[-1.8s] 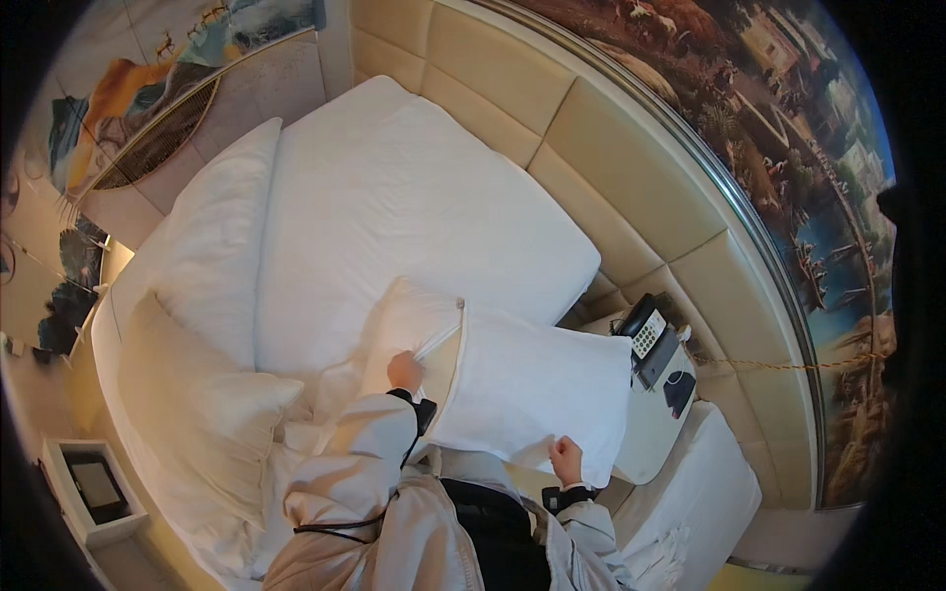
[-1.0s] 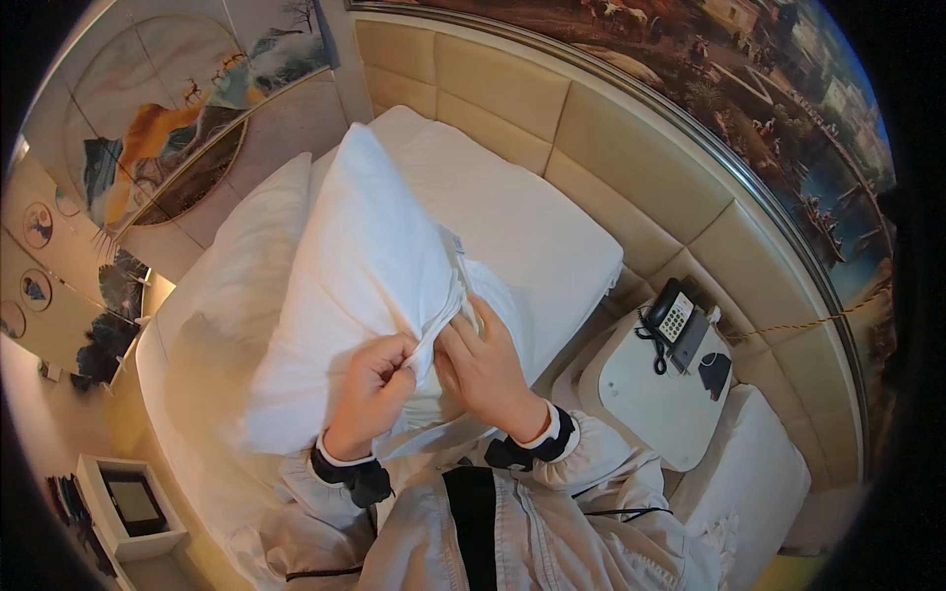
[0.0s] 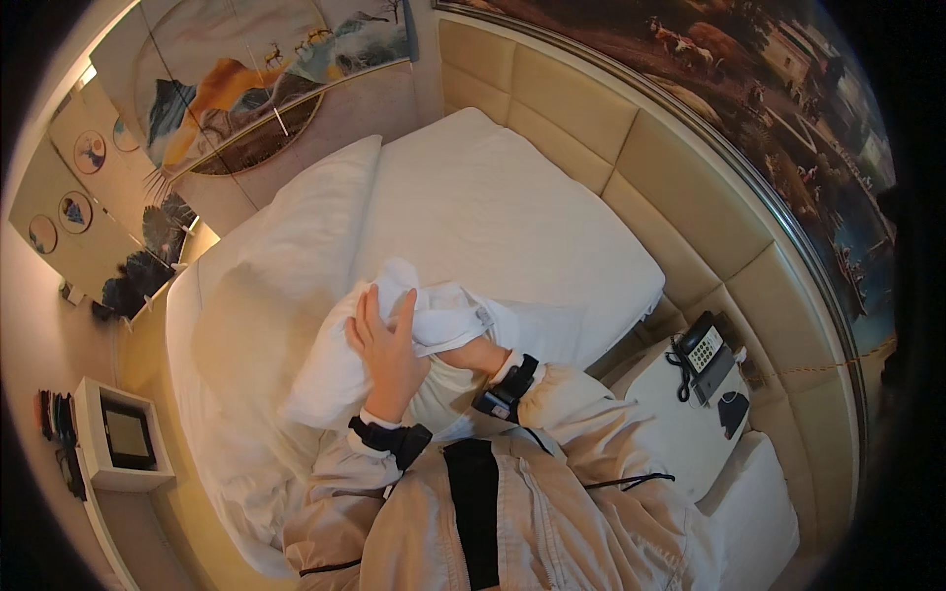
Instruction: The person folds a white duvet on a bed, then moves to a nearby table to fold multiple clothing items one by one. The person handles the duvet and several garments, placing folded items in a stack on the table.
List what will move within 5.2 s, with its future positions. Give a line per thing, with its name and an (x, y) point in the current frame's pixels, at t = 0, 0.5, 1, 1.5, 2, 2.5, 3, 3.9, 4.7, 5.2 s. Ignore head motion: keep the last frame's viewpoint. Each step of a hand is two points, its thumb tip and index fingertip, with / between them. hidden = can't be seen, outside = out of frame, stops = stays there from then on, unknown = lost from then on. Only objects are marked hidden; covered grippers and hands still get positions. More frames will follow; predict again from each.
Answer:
white pillowcase: (421, 318) (452, 341) (419, 318) (409, 332) (397, 323) (423, 291) (465, 308) (523, 280) stops
cream pillow with tag: (448, 389) (394, 390) (424, 378) (442, 382) (476, 335) (478, 341) (520, 382) (543, 391) (552, 349) (573, 316)
left hand: (403, 336)/(405, 307) (327, 336)/(325, 329) (365, 370)/(363, 362) (392, 387)/(382, 359) (427, 386)/(372, 333) (367, 329)/(354, 306) (387, 343)/(379, 332) (422, 346)/(413, 329) (454, 324)/(456, 327) (505, 333)/(515, 343)
right hand: (414, 338)/(409, 317) (428, 410)/(427, 404) (482, 366)/(486, 354) (478, 352)/(479, 329) (540, 284)/(547, 270) (587, 305)/(592, 290) (654, 361)/(659, 351) (681, 365)/(675, 358) (664, 344)/(689, 328) (575, 298)/(580, 323)

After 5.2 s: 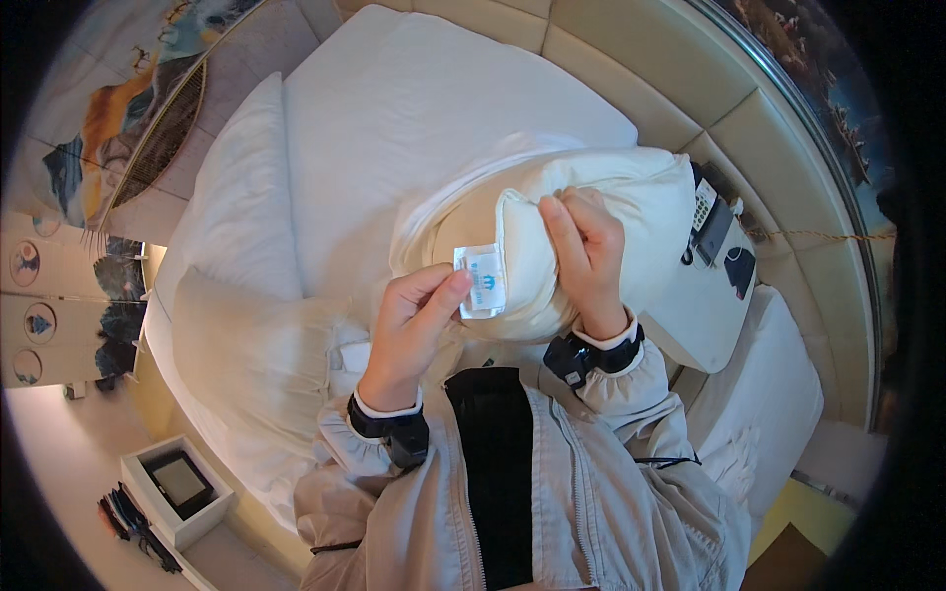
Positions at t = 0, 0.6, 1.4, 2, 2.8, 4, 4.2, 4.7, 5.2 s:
cream pillow with tag: (547, 229) (584, 235) (583, 237) (581, 231) (575, 227) (567, 222) (565, 222) (557, 220) (555, 223)
left hand: (458, 277)/(478, 282) (492, 310)/(517, 305) (484, 325)/(505, 295) (486, 321)/(509, 295) (494, 327)/(508, 299) (499, 323)/(505, 325) (502, 326)/(505, 315) (523, 314)/(488, 281) (520, 314)/(485, 276)
right hand: (543, 205)/(559, 235) (570, 209)/(584, 247) (560, 219)/(572, 253) (557, 219)/(571, 253) (550, 220)/(563, 253) (545, 215)/(557, 249) (542, 215)/(555, 249) (523, 219)/(543, 251) (523, 223)/(540, 252)

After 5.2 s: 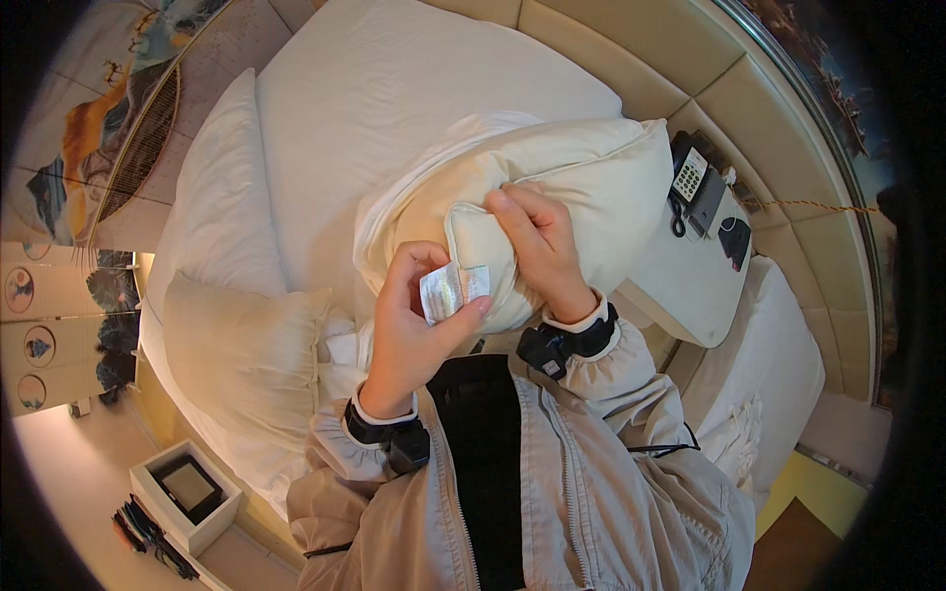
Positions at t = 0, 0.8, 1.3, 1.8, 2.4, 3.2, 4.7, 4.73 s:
white pillowcase: (429, 160) (429, 160) (429, 160) (429, 160) (429, 160) (354, 129) (345, 238) (347, 230)
cream pillow with tag: (525, 199) (530, 193) (532, 198) (441, 226) (329, 248) (317, 230) (403, 318) (408, 313)
left hand: (490, 301)/(450, 262) (439, 273)/(452, 272) (440, 273)/(403, 231) (335, 266)/(269, 218) (297, 230)/(297, 225) (258, 321)/(253, 275) (353, 348)/(343, 337) (359, 345)/(346, 332)
right hand: (489, 201)/(512, 231) (480, 258)/(497, 231) (466, 257)/(484, 236) (593, 197)/(598, 188) (509, 229)/(510, 224) (458, 205)/(471, 199) (443, 241)/(411, 213) (437, 239)/(399, 201)

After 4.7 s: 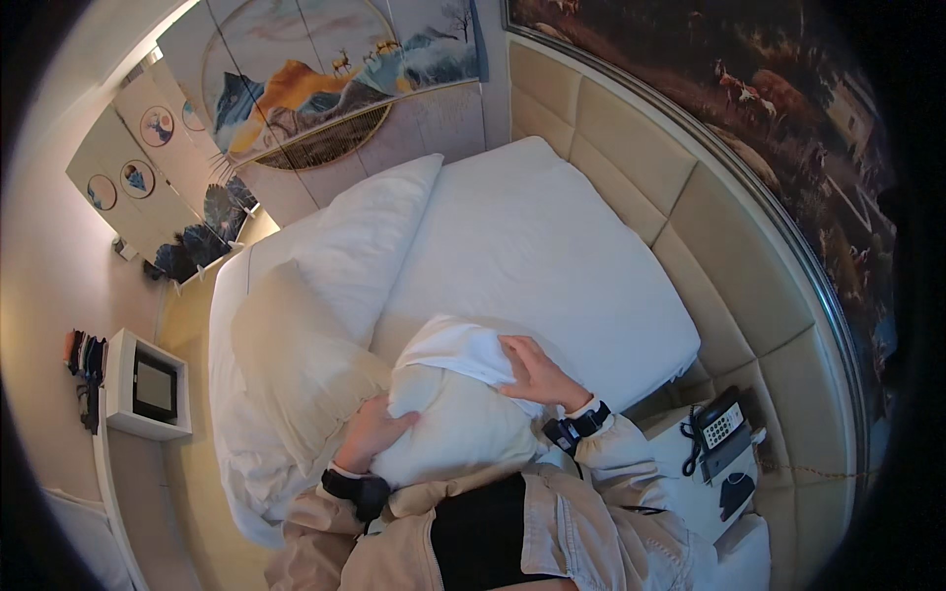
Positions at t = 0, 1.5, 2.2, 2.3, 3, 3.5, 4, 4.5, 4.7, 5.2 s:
white pillowcase: (458, 349) (552, 353) (562, 331) (561, 335) (522, 474) (495, 433) (480, 452) (487, 393) stops
cream pillow with tag: (458, 421) (453, 412) (499, 395) (490, 392) (469, 378) (447, 373) (436, 375) (437, 291) (505, 272) (628, 257)
left hand: (413, 418)/(409, 406) (495, 413)/(479, 404) (486, 425)/(485, 423) (466, 435)/(464, 431) (368, 365)/(362, 368) (406, 372)/(394, 369) (392, 381)/(390, 383) (347, 327)/(348, 329) (432, 266)/(436, 265) (590, 255)/(591, 251)
right hand: (507, 389)/(498, 350) (530, 400)/(537, 376) (601, 332)/(597, 322) (606, 336)/(605, 332) (566, 414)/(573, 415) (508, 411)/(513, 395) (487, 432)/(490, 418) (467, 408)/(457, 403) (491, 381)/(480, 381) (685, 275)/(677, 264)

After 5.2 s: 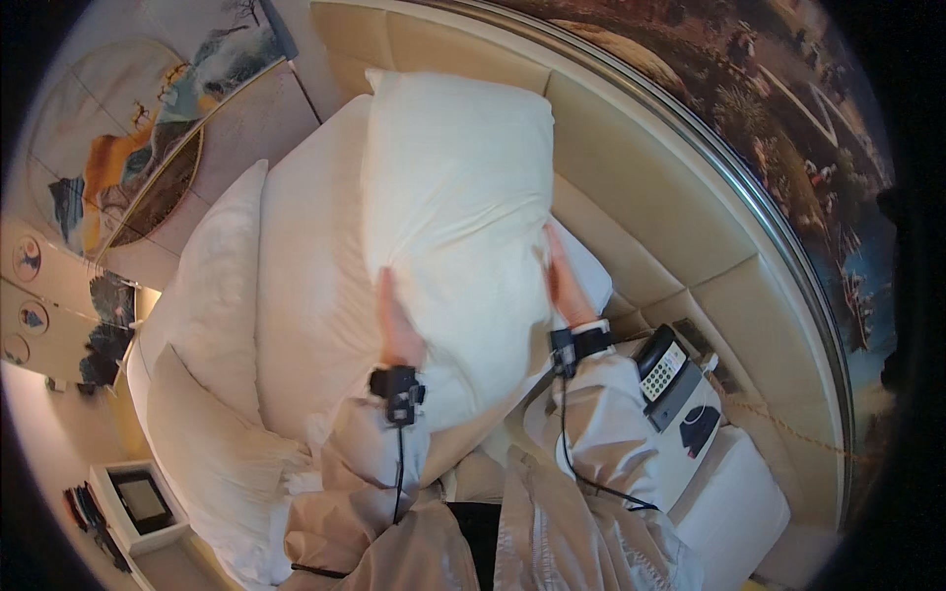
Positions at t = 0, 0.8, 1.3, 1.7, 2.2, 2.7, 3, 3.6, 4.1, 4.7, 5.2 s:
cream pillow with tag: (458, 251) (502, 256) (401, 315) (336, 415) (369, 404) (363, 398) (341, 435) (188, 541) (224, 522) (239, 483) (240, 505)
cream pillow: (214, 451) (214, 451) (214, 451) (214, 451) (214, 451) (214, 451) (216, 450) (188, 459) (141, 425) (230, 472) (303, 497)
left hand: (397, 279)/(405, 262) (372, 460)/(378, 459) (357, 465)/(360, 456) (295, 522)/(304, 499) (307, 473)/(291, 466) (267, 505)/(255, 514) (266, 517)/(269, 527) (268, 537)/(268, 530) outside/(275, 586) (265, 578)/(267, 577) outside
right hand: (552, 247)/(541, 227) (532, 343)/(542, 323) (425, 350)/(422, 355) (352, 483)/(355, 482) (468, 394)/(474, 408) (405, 386)/(411, 385) (334, 383)/(340, 367) (141, 555)/(137, 525) (215, 500)/(221, 495) (389, 461)/(417, 440) (361, 436)/(364, 439)

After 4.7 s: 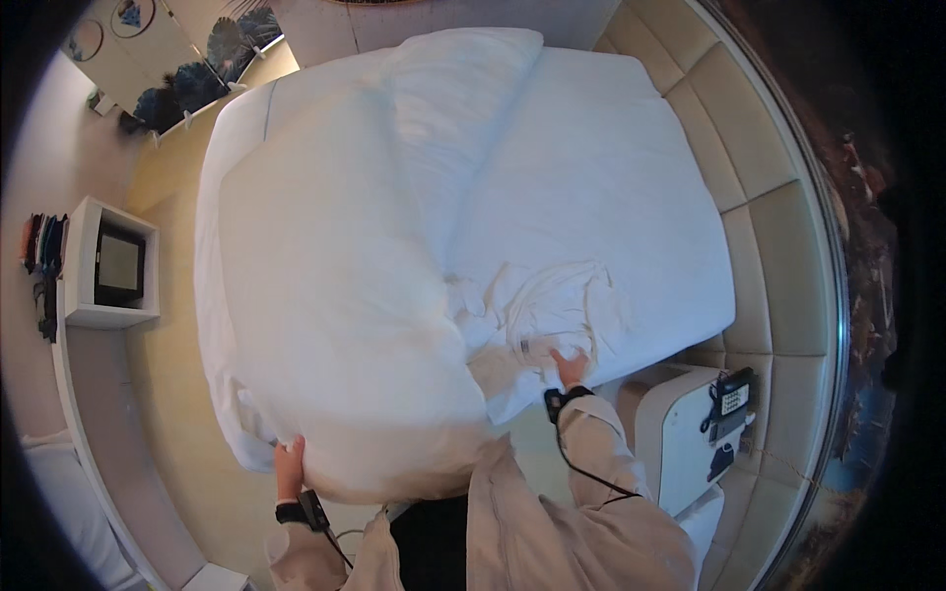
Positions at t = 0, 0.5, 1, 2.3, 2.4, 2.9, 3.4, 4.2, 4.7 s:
cream pillow with tag: (340, 295) (290, 324) (355, 313) (251, 504) (251, 537) (215, 579) outside outside outside
cream pillow: (351, 276) (400, 349) hidden (204, 526) (205, 550) outside outside outside hidden
left hand: (298, 438)/(291, 435) (268, 472)/(270, 470) (353, 497)/(351, 491) unknown
right hand: (548, 351)/(578, 345) (540, 313)/(537, 318) (432, 179)/(423, 189) (211, 519)/(221, 521) (211, 539)/(220, 540) (193, 570)/(200, 571) outside outside unknown

